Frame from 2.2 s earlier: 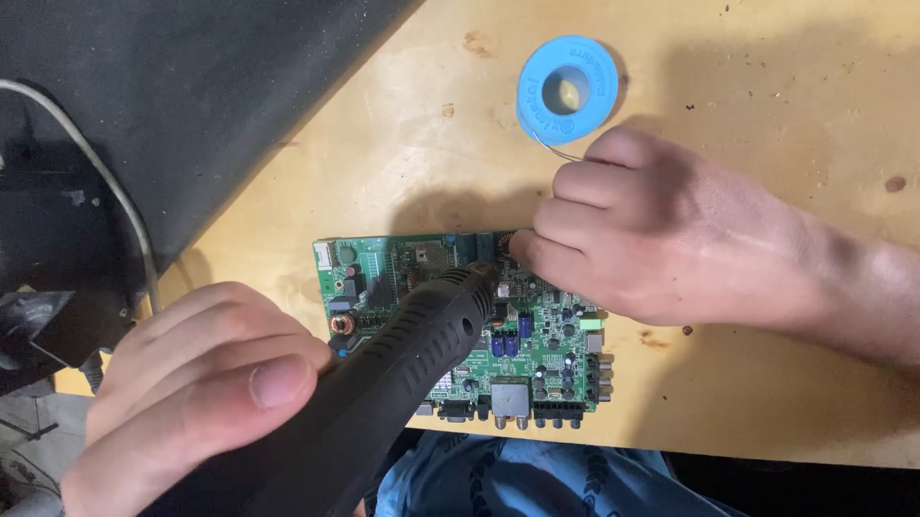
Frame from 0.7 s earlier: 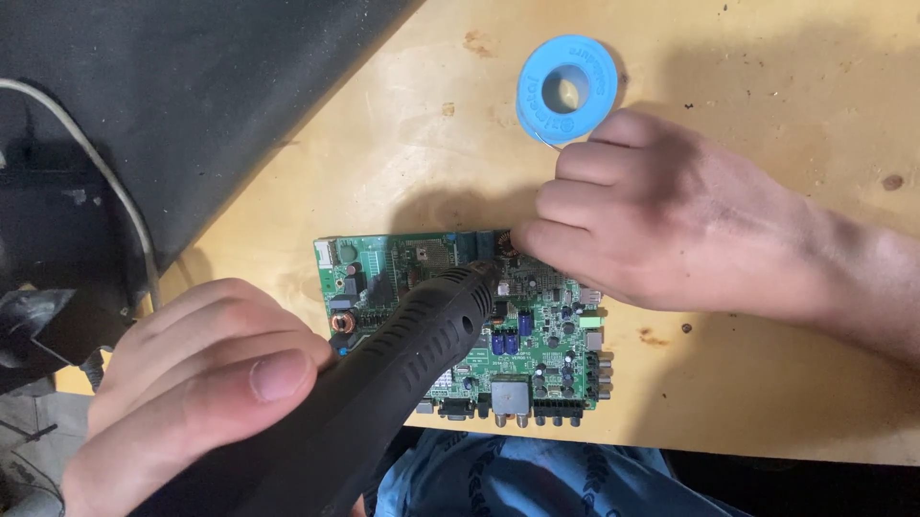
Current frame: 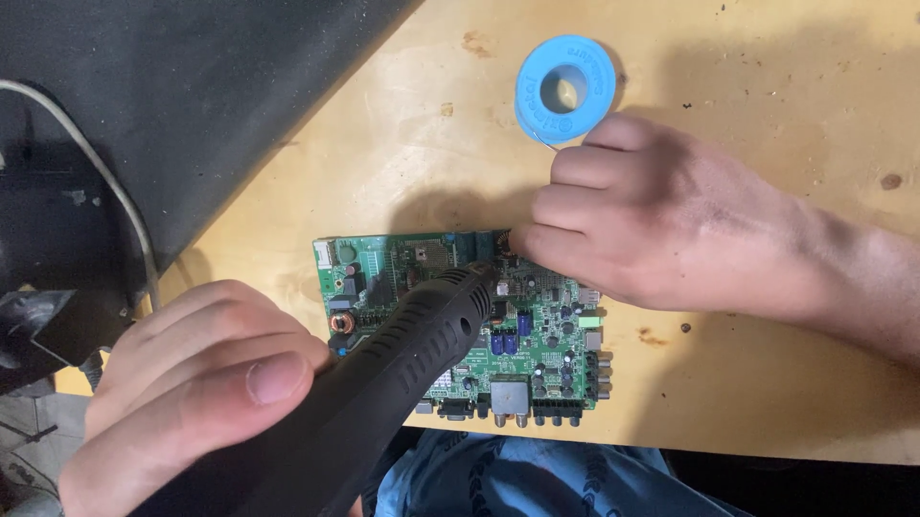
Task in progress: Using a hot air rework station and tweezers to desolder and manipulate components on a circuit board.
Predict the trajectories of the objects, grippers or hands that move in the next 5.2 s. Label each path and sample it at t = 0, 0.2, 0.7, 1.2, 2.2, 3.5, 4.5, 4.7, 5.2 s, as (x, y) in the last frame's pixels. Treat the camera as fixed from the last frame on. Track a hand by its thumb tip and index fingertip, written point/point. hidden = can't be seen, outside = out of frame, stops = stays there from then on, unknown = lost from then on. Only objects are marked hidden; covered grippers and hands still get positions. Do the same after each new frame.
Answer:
left hand: (340, 414)/(316, 341) (328, 407)/(311, 335) (354, 428)/(309, 341) (312, 396)/(305, 348) (363, 442)/(312, 346) (332, 398)/(332, 351) (276, 391)/(320, 390) (275, 406)/(308, 383) (278, 409)/(303, 363)
right hand: (546, 203)/(583, 238) (546, 205)/(570, 237) (535, 212)/(544, 233) (543, 196)/(564, 228) (536, 206)/(570, 230) (539, 222)/(582, 238) (542, 207)/(559, 238) (538, 210)/(548, 237) (532, 202)/(532, 224)

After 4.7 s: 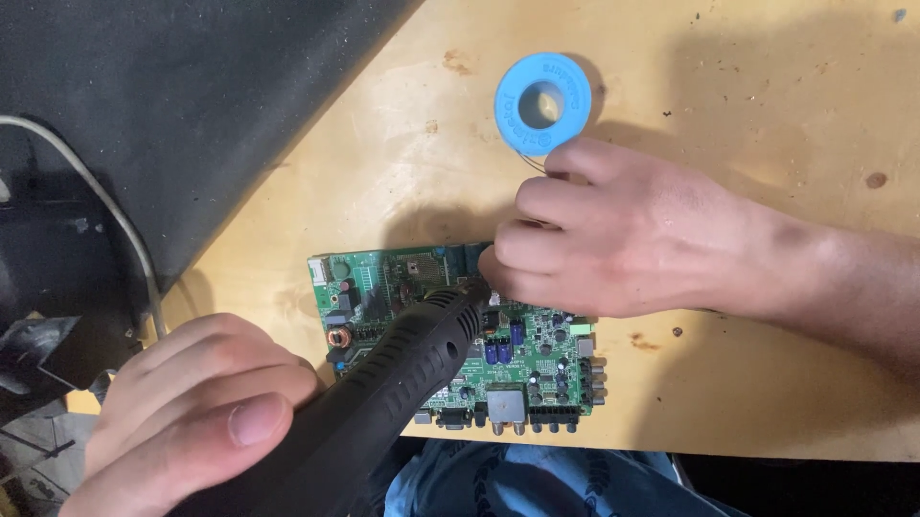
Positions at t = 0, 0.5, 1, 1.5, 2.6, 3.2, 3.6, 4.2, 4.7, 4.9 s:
black hot air gun: (349, 422) (345, 423) (345, 425) (312, 457) (296, 470) (292, 468) (292, 466) (296, 460) (305, 447) (306, 445)
solder wire: (535, 164) (527, 158) (536, 162) (581, 178) (625, 181) (581, 233) (572, 235) (529, 275) (524, 281) (525, 281)
left hand: (264, 430)/(296, 406) (266, 433)/(288, 389) (279, 433)/(279, 382) outside/(298, 371) outside/(292, 375) outside/(282, 375) outside/(294, 374) outside/(297, 368) (361, 514)/(299, 369) (359, 513)/(297, 373)
right hand: (520, 225)/(531, 250) (513, 218)/(516, 238) (544, 191)/(554, 239) (574, 168)/(573, 162) (695, 47)/(628, 4) (599, 360)/(539, 115) (628, 267)/(585, 244) (565, 281)/(569, 279) (550, 282)/(567, 284) (550, 282)/(570, 284)

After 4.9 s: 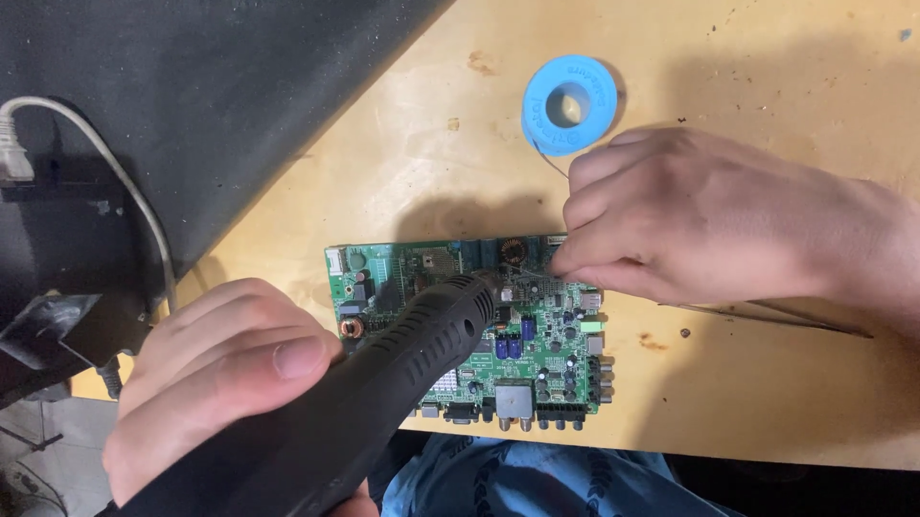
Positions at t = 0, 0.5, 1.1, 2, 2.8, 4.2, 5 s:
black hot air gun: (332, 411) (330, 407) (329, 408) (328, 407) (345, 410) (359, 411) (375, 409)
solder wire: (538, 273) (539, 274) (522, 264) (519, 259) (523, 258) stops
left hand: (380, 480)/(326, 341) (376, 484)/(322, 340) (388, 467)/(324, 330) (383, 475)/(320, 331) (387, 478)/(325, 346) (360, 453)/(342, 353) (338, 394)/(345, 363)
right hand: (562, 275)/(581, 278) (565, 275)/(572, 275) (560, 262)/(549, 260) (561, 269)/(544, 258) (566, 267)/(560, 258) (559, 264)/(586, 259) (556, 263)/(596, 259)

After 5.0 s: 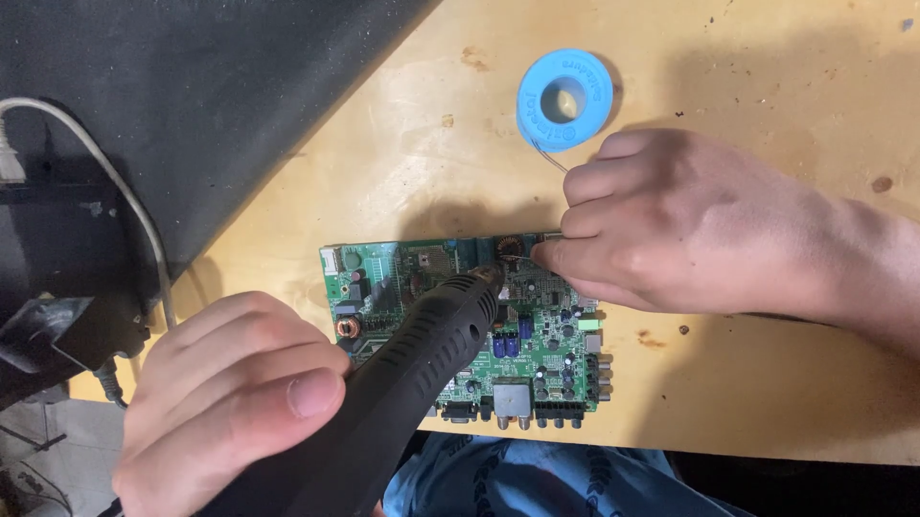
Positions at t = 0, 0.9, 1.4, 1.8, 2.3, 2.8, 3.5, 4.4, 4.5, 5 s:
left hand: (330, 399)/(336, 368) (334, 402)/(338, 379) (336, 400)/(340, 377) (341, 402)/(342, 378) (338, 404)/(335, 378) (328, 393)/(332, 362) (320, 402)/(327, 363) (309, 408)/(326, 389) (307, 408)/(335, 393) (304, 411)/(339, 384)
right hand: (553, 262)/(593, 257) (551, 259)/(607, 258) (555, 262)/(602, 257) (553, 256)/(610, 256) (554, 257)/(606, 259) (555, 257)/(608, 259) (558, 260)/(608, 256) (554, 258)/(612, 259) stops

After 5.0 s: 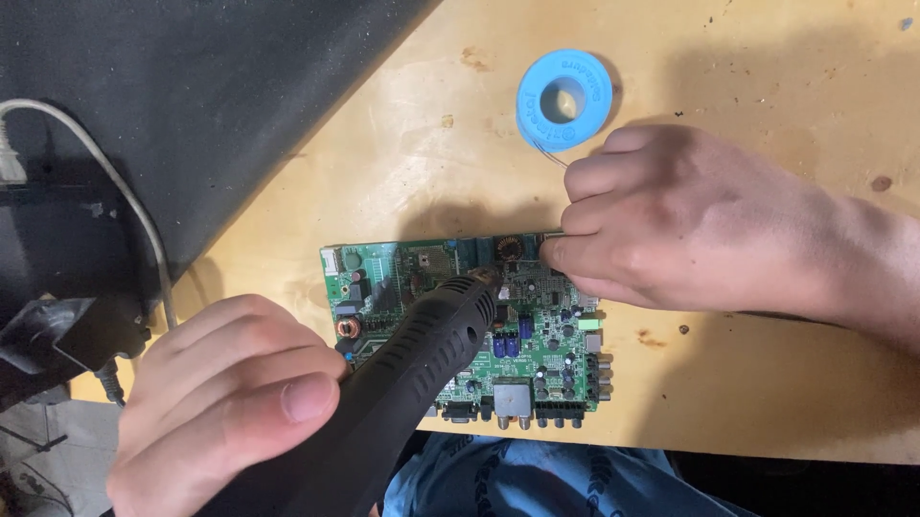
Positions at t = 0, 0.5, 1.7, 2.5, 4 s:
black hot air gun: (367, 415) (363, 415) (357, 416) (359, 414) (400, 378)
solder wire: (529, 258) (527, 259) (526, 256) (520, 253) (564, 156)
left hand: (305, 410)/(340, 383) (304, 403)/(329, 389) (376, 458)/(318, 372) (307, 429)/(323, 369) (311, 413)/(292, 423)
right hand: (553, 250)/(618, 258) (558, 254)/(604, 254) (552, 255)/(611, 254) (552, 228)/(581, 247) (573, 215)/(613, 247)

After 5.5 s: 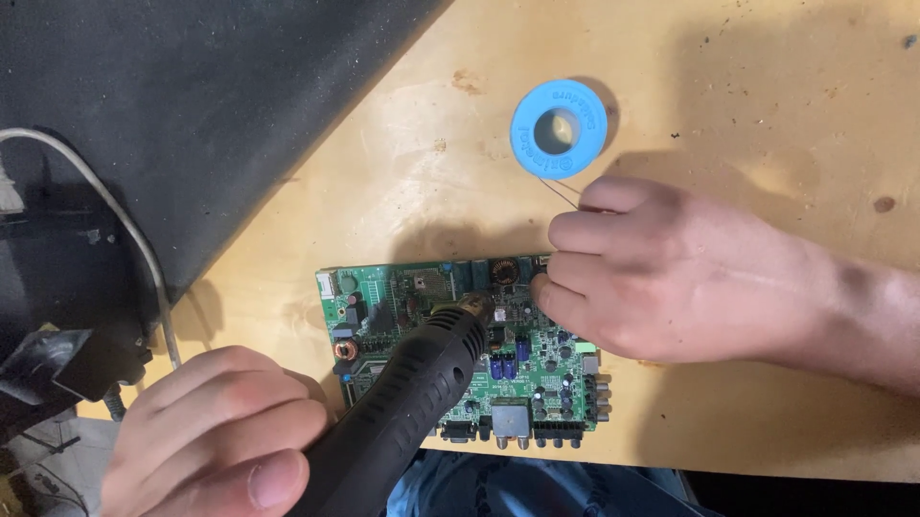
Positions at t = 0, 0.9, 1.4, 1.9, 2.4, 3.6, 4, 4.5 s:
left hand: (291, 473)/(281, 463) (282, 476)/(288, 458) (284, 474)/(284, 462) (285, 477)/(300, 452) (285, 471)/(295, 454) (285, 475)/(297, 455) (282, 473)/(286, 463) (284, 468)/(286, 461)
right hand: (555, 256)/(609, 296) (554, 268)/(604, 299) (554, 265)/(603, 297) (557, 265)/(606, 299) (556, 260)/(596, 289) (582, 243)/(599, 283) (577, 249)/(597, 282) (571, 253)/(596, 285)

